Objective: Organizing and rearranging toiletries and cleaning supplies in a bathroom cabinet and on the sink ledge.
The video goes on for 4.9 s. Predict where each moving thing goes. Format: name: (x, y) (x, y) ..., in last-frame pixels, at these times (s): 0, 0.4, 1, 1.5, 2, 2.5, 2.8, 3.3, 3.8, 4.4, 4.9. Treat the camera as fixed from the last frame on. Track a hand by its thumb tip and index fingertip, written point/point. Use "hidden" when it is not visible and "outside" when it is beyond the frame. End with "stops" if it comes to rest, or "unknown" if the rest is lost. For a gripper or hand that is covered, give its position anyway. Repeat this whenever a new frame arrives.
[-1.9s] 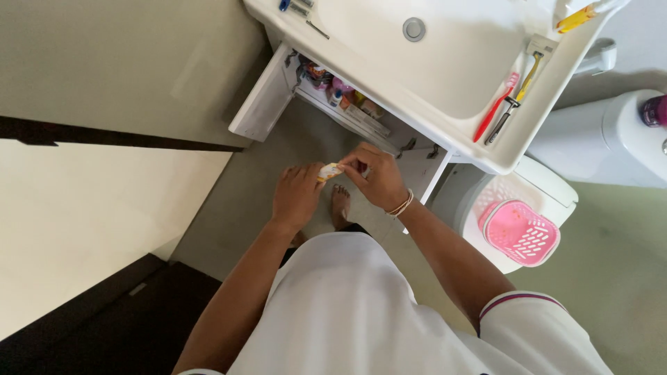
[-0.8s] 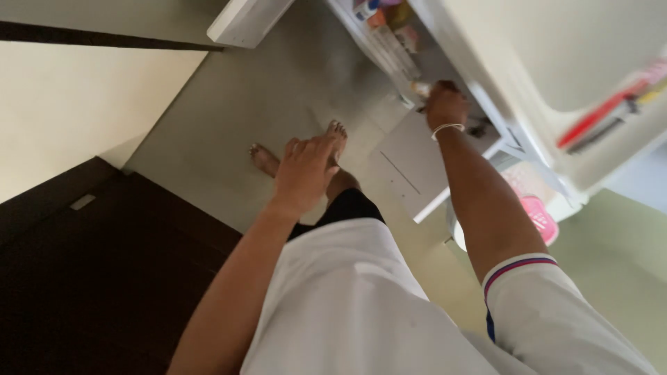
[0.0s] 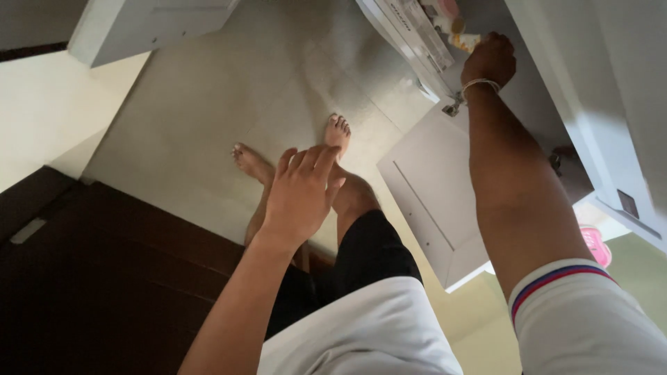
small yellow and white tube: (466, 42) (462, 34) (450, 74) stops
left hand: (339, 180)/(334, 150) (339, 181)/(334, 149) (344, 187)/(338, 155) (365, 238)/(367, 200) unknown
right hand: (483, 41)/(489, 41) (479, 32)/(487, 30) (452, 43)/(473, 39) (368, 148)/(371, 139) (367, 166)/(372, 151) (366, 191)/(371, 175) (369, 199)/(374, 181) (341, 209)/(348, 193) (322, 188)/(332, 174) (292, 190)/(304, 181) (287, 165)/(300, 159)

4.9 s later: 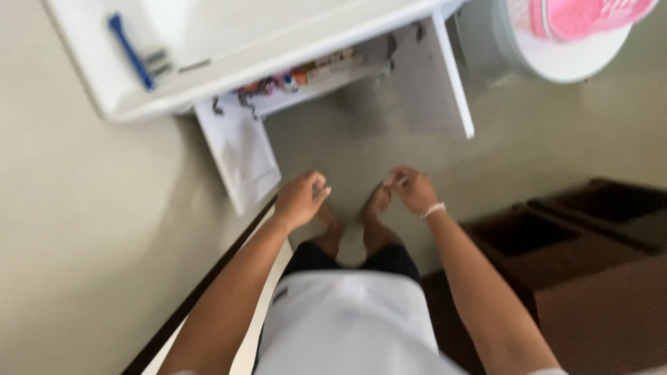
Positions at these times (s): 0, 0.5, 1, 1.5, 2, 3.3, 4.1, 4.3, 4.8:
long white toothpaste box: (333, 69) (333, 69) (333, 69) (314, 89) (315, 92) (329, 46) (325, 12) stops
left hand: (332, 192)/(324, 186) (323, 142)/(318, 138) (309, 116)/(307, 107) (307, 111)/(309, 105) (307, 112)/(309, 105) (305, 108)/(307, 103) stops
right hand: (394, 185)/(395, 173) (374, 140)/(375, 130) (346, 100)/(346, 80) (342, 81)/(336, 61) (339, 84)/(339, 72) (346, 61)/(356, 54) (337, 30)/(356, 14) (338, 30)/(355, 13) (340, 36)/(329, 16)

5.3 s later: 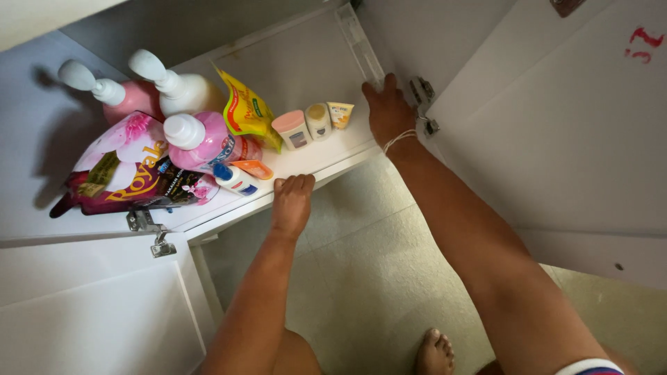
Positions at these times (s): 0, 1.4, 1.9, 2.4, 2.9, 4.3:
long white toothpaste box: (360, 45) (380, 50) (377, 49) (368, 73) stops
pink-capped lotion bottle: (292, 129) (292, 129) (292, 129) (292, 129) (292, 129) (289, 149)
right hand: (376, 100)/(368, 82) (377, 116)/(385, 101) (387, 117)/(389, 90) (372, 167)/(367, 144) (371, 170)/(367, 150) (289, 147)/(286, 134)

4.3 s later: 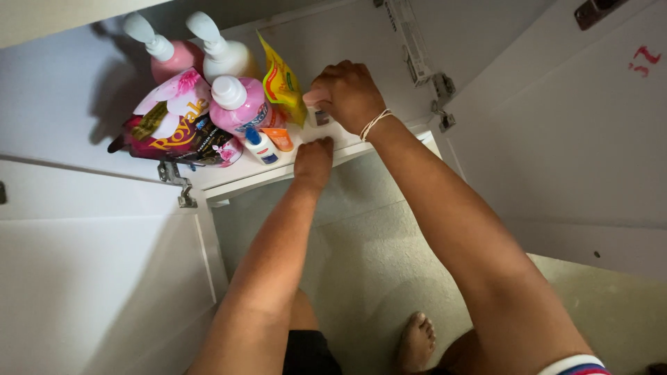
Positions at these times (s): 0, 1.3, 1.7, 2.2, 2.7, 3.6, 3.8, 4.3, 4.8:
pink-capped lotion bottle: (318, 106) (409, 68) (414, 70) (415, 73) (412, 73) (404, 73) stops
small beige-capped bottle: (342, 102) (342, 102) (342, 102) (342, 102) (342, 102) (342, 102) (342, 102) (330, 106) (383, 36)
right hand: (317, 106)/(316, 92) (416, 41)/(425, 44) (420, 49)/(436, 40) (417, 51)/(430, 42) (379, 64)/(391, 47) (341, 81)/(340, 67) (342, 96)/(344, 74) (330, 94)/(334, 82) (391, 33)/(395, 26)

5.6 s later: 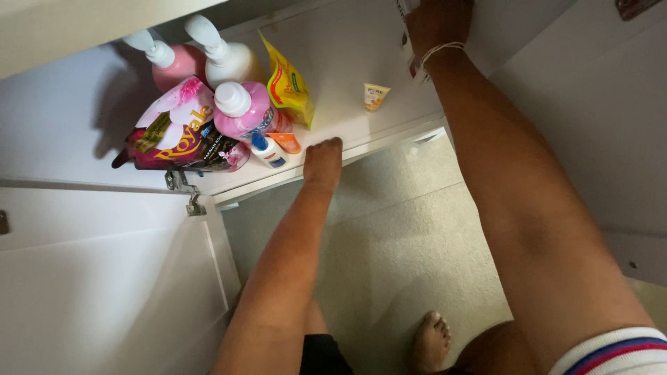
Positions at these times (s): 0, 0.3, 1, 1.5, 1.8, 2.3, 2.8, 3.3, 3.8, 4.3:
blue-capped white bottle: (268, 151) (268, 151) (268, 151) (268, 151) (268, 149) (268, 147) (269, 146) (268, 149) (305, 150) (395, 106)
left hand: (333, 153)/(335, 150) (333, 154)/(334, 149) (332, 152)/(335, 148) (325, 137)/(312, 132) (335, 134)/(322, 126) (338, 137)/(324, 133) (340, 147)/(331, 140) (298, 187)/(285, 179) (307, 185)/(296, 178) (339, 168)/(346, 148)
right hand: (418, 7)/(428, 14) (405, 15)/(421, 15) (346, 117)/(348, 106) (267, 162)/(261, 136) (262, 156)/(257, 134) (262, 154)/(261, 135) (265, 147)/(261, 130) (264, 151)/(262, 134) (301, 155)/(298, 135) (392, 100)/(397, 84)

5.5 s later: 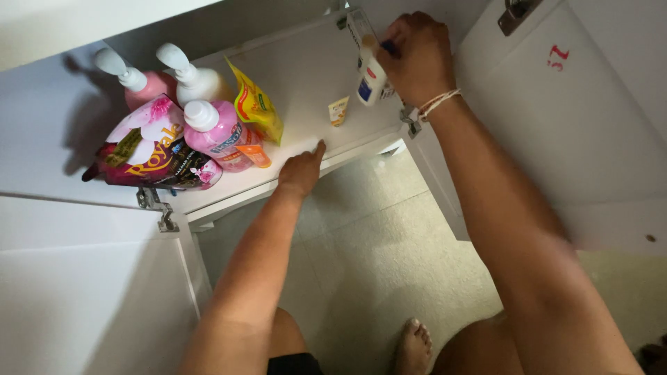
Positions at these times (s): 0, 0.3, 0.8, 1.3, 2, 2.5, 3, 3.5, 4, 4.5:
small yellow and white tube: (338, 111) (338, 111) (338, 111) (338, 111) (338, 111) (338, 111) (333, 111) (335, 97) (359, 78) (361, 80)
blue-capped white bottle: (373, 78) (352, 62) (340, 65) (340, 62) stops
right hand: (376, 47)/(389, 43) (351, 41)/(362, 35) (337, 41)/(346, 27) (339, 56)/(345, 39) (330, 64)/(339, 51) (335, 152)/(346, 137) (337, 108)/(337, 88) (344, 87)/(344, 85) (366, 58)/(368, 57) (367, 59)/(373, 55)

